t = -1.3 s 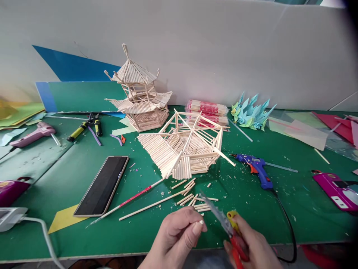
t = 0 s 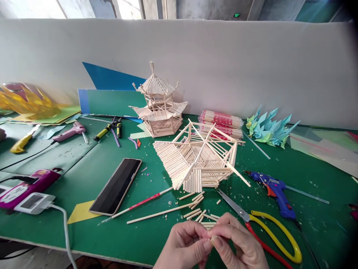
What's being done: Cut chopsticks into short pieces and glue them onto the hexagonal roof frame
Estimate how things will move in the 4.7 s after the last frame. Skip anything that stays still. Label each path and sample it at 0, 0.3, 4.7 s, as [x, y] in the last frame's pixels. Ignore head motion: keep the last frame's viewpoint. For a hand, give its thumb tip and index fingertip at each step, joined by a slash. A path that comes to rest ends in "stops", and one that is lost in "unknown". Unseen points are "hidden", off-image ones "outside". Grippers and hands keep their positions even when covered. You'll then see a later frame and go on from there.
short chopstick piece: [210, 237] [205, 229] [175, 193]
left hand: [213, 243]/[210, 246] [206, 230]/[203, 237] [176, 194]/[175, 200]
right hand: [211, 238]/[204, 239] [264, 205]/[266, 199] unknown

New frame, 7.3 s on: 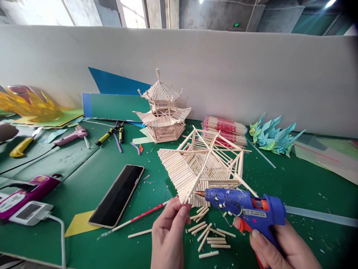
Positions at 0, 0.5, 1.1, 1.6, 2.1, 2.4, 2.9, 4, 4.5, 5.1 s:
blue hot glue gun: hidden [294, 198] [280, 202] stops
left hand: [188, 204]/[191, 207] [182, 208]/[186, 209] [189, 210]/[190, 208] [187, 213]/[189, 206] [185, 214]/[187, 207] [186, 213]/[187, 207] [187, 212]/[188, 206] [186, 216]/[190, 209] stops

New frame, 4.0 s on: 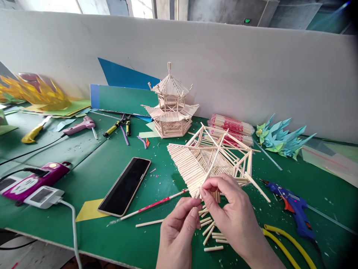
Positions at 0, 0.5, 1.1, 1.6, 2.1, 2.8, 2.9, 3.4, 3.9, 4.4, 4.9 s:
left hand: [199, 208]/[201, 202] [200, 208]/[201, 202] [200, 208]/[201, 202] [200, 208]/[201, 202] [199, 208]/[202, 202] [200, 209]/[202, 202] [200, 209]/[201, 202] [201, 207]/[201, 201] [204, 203]/[203, 201] [204, 200]/[201, 204] [205, 199]/[203, 203]

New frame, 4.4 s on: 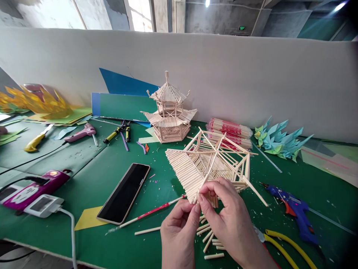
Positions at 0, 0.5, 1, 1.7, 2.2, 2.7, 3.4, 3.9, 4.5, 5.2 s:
right hand: [203, 196]/[202, 197] [204, 196]/[203, 198] [204, 197]/[203, 196] [203, 196]/[202, 197] [204, 198]/[202, 198] [204, 197]/[203, 197] [211, 195]/[208, 197] [208, 197]/[205, 200] [208, 196]/[206, 200] [204, 196]/[204, 199]

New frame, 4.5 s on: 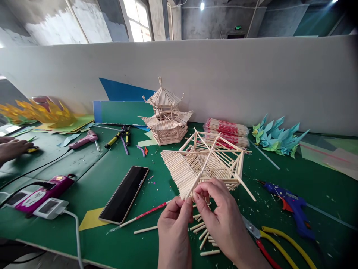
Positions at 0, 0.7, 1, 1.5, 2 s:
left hand: [190, 197]/[191, 205] [192, 202]/[194, 203] [192, 203]/[194, 209] [192, 202]/[194, 212] [192, 203]/[194, 208]

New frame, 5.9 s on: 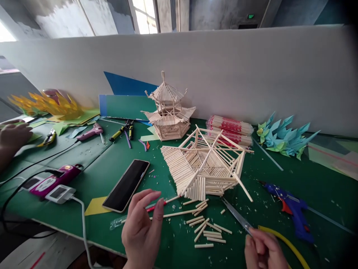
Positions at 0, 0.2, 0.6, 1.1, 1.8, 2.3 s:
left hand: [161, 205]/[161, 196] [169, 210]/[172, 217] [177, 194]/[184, 201] [181, 192]/[186, 200] [159, 187]/[175, 183] [162, 184]/[176, 181]

